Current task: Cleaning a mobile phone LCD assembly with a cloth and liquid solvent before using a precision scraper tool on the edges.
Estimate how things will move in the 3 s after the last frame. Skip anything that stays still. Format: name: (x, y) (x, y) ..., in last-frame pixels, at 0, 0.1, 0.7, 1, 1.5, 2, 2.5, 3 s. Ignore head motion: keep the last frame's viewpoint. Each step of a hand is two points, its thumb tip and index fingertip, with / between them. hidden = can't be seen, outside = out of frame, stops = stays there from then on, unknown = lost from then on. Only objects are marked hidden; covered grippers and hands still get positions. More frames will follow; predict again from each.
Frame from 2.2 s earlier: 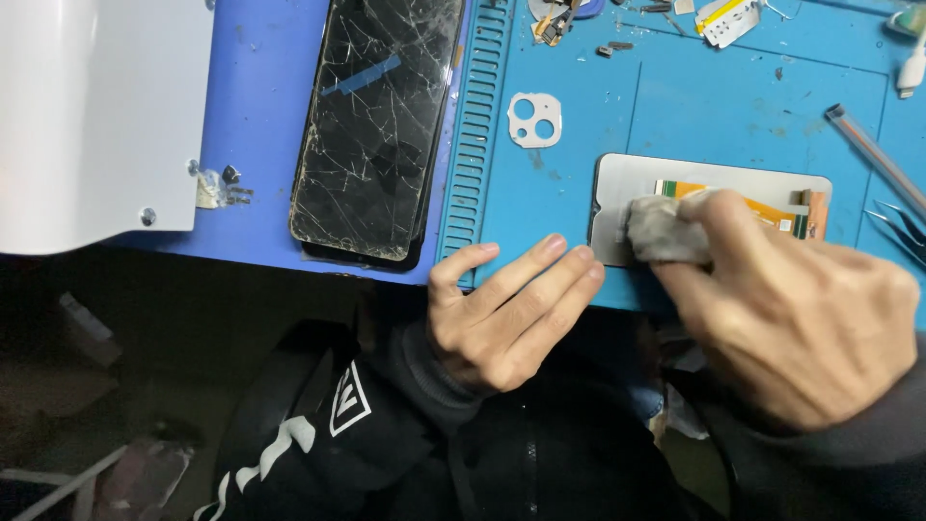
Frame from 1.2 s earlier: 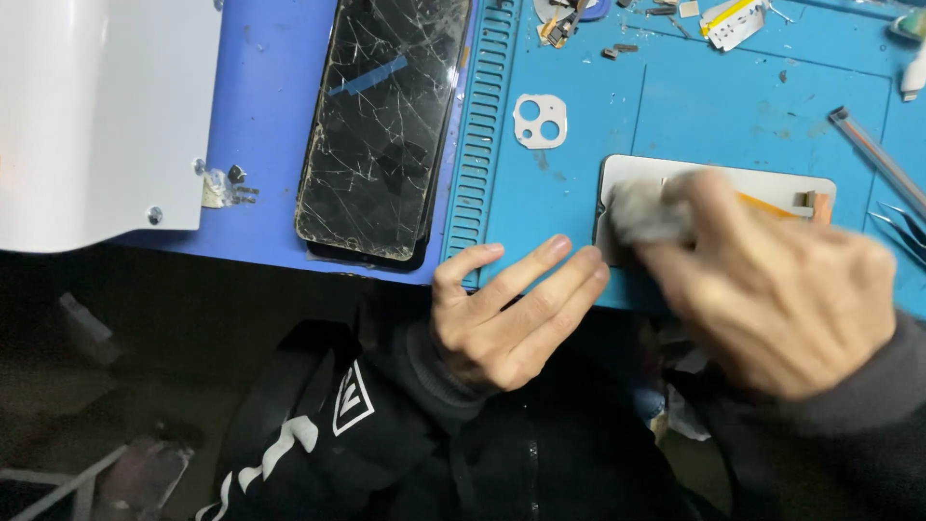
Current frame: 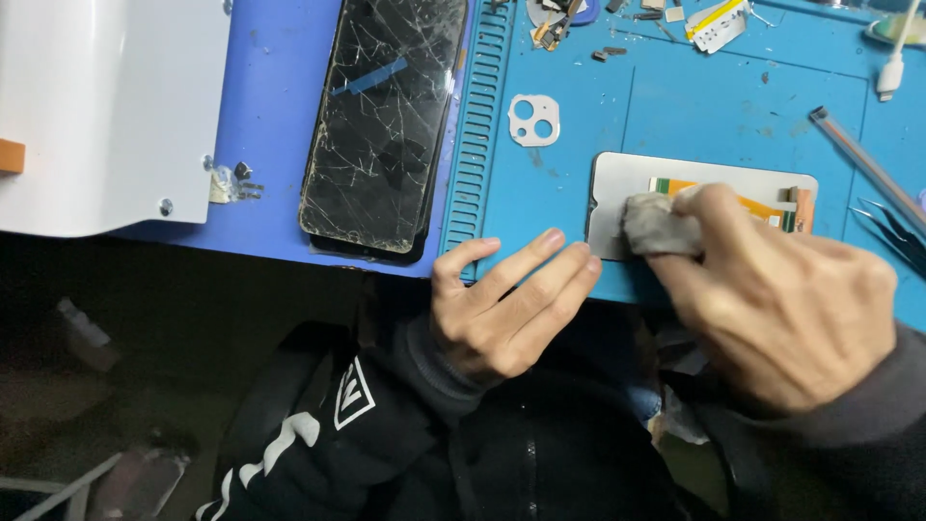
grey-white cleaning cloth: (660, 227) (638, 262) (643, 262) (658, 228) (626, 255) (648, 246) (643, 200) (623, 245)
left hand: (569, 288)/(591, 263) (571, 288)/(591, 265) (569, 293)/(587, 276) (569, 300)/(574, 291) (565, 298)/(573, 294) (562, 294)/(570, 296) stops
right hand: (695, 289)/(661, 261) (683, 284)/(652, 253) (700, 298)/(662, 260) (680, 299)/(646, 263) (673, 276)/(652, 256) (679, 295)/(645, 253) (671, 261)/(650, 241) (665, 265)/(650, 247)

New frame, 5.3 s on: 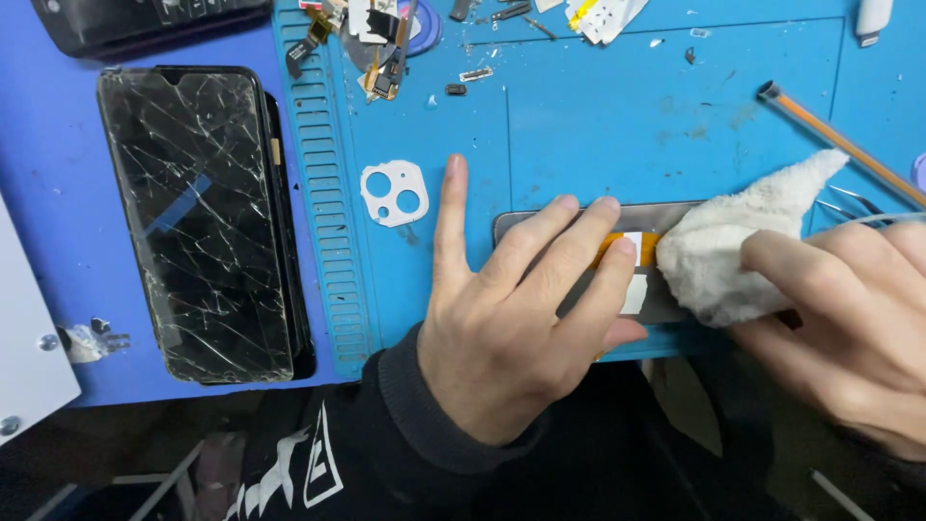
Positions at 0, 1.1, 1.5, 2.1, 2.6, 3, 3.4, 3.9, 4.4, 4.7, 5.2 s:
grey-white cleaning cloth: (735, 246) hidden hidden hidden hidden hidden hidden hidden hidden outside outside
black curved tweezers: (854, 213) (854, 213) (854, 213) (854, 213) (859, 214) (864, 214) (867, 215) (880, 217) (892, 219) stops
left hand: (643, 333)/(619, 247) (642, 358)/(639, 268) (636, 333)/(649, 245) (658, 376)/(600, 238) (666, 359)/(649, 237) (686, 370)/(700, 235) (680, 367)/(692, 238) (707, 362)/(714, 245) (707, 364)/(723, 249) (703, 360)/(719, 247) (702, 356)/(713, 244)

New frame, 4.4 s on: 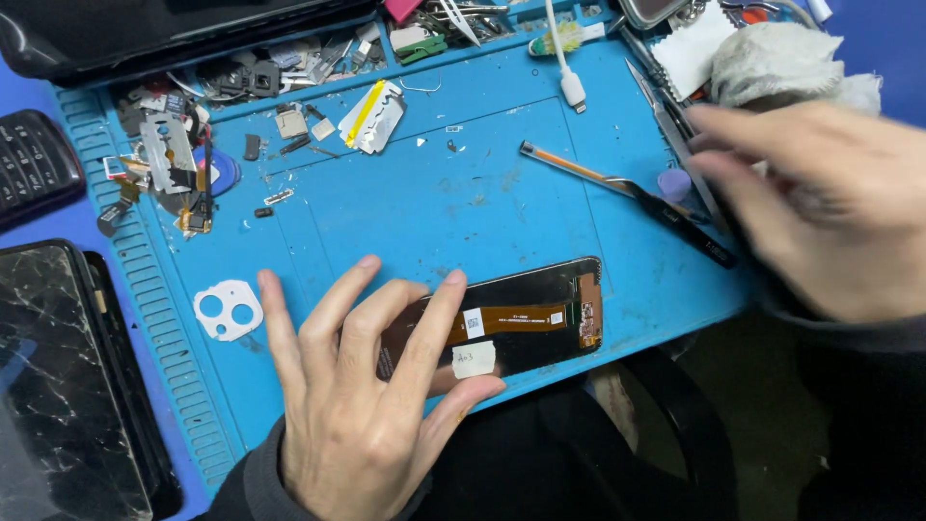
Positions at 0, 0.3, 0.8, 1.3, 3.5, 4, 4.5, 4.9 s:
grey-white cleaning cloth: (784, 72) (792, 87) (810, 83) (798, 89) hidden hidden hidden hidden
metal precision scraper: hidden hidden hidden hidden hidden (686, 227) (738, 258) (666, 263)
left hand: (497, 388)/(457, 285) (497, 384)/(458, 284) (494, 381)/(453, 283) (495, 383)/(453, 283) (484, 384)/(441, 286) (459, 385)/(429, 287) (553, 340)/(557, 299) (553, 335)/(535, 337)
right hand: (711, 175)/(713, 125) (744, 178)/(747, 141) (826, 161)/(848, 100) (799, 189)/(844, 92) unknown

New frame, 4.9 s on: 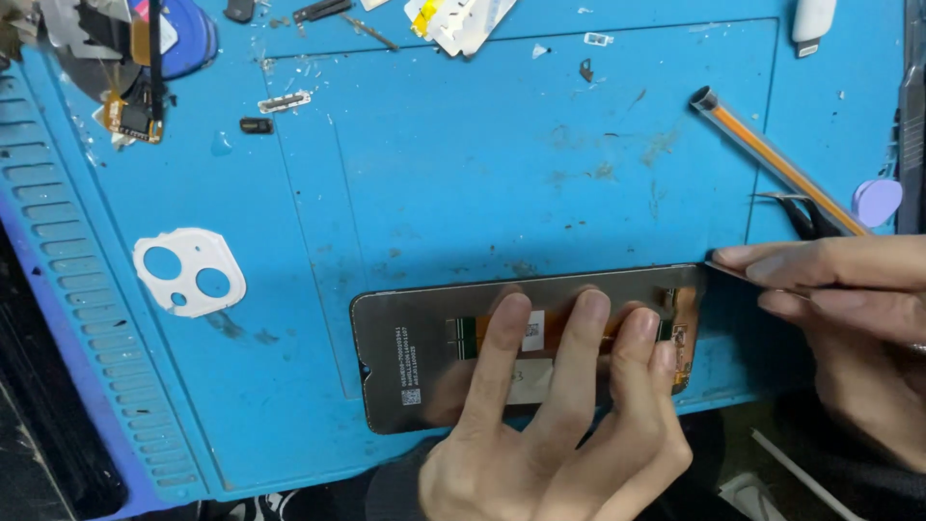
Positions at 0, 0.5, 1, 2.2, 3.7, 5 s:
metal precision scraper: (817, 301) (806, 305) (814, 305) (807, 315) (801, 319) (809, 322)
left hand: (667, 386)/(643, 386) (649, 383)/(617, 382) (646, 378)/(615, 387) (636, 371)/(605, 384) (642, 369)/(610, 389) (635, 377)/(613, 385)
right hand: (779, 275)/(765, 285) (770, 277)/(769, 297) (770, 267)/(764, 294) (766, 280)/(754, 310) (748, 273)/(756, 301) (750, 285)/(752, 304)

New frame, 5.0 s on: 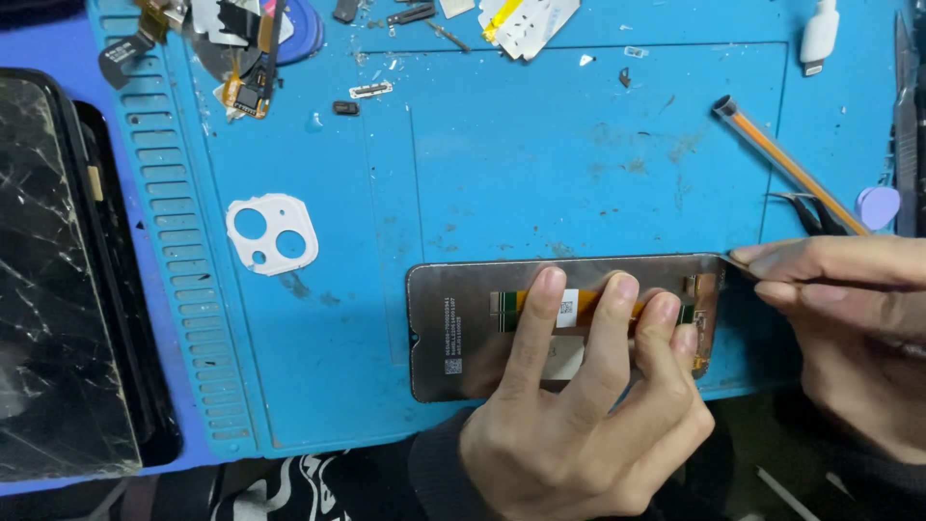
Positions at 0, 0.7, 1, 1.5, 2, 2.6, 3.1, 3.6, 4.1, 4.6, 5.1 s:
metal precision scraper: (825, 308) (815, 315) (814, 313) (815, 308) (809, 301) (805, 300) (810, 300) (815, 300) (808, 293) (813, 289) (812, 280)
right hand: (766, 273)/(769, 290) (762, 282)/(763, 290) (770, 276)/(768, 296) (759, 259)/(758, 279) (768, 267)/(773, 289) (755, 271)/(764, 276) (756, 265)/(749, 276) (761, 263)/(753, 279) (758, 268)/(749, 274) (764, 264)/(750, 271) (767, 259)/(766, 281)

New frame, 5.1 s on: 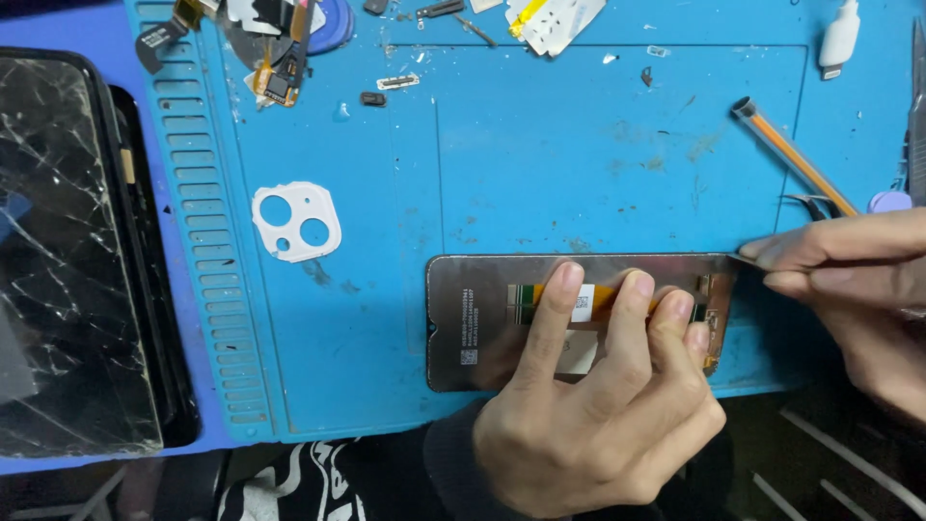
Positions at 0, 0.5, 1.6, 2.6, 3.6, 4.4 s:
metal precision scraper: (828, 287) (830, 284) (835, 288) (869, 298) (867, 317) outside
left hand: (677, 355)/(653, 359) (674, 352)/(650, 360) (690, 363)/(650, 372) (692, 365)/(695, 350) (704, 357)/(727, 318) (684, 354)/(714, 332)
right hand: (783, 266)/(782, 287) (786, 264)/(793, 287) (782, 263)/(784, 275) (811, 285)/(824, 280) (801, 290)/(800, 304) (792, 287)/(802, 277)

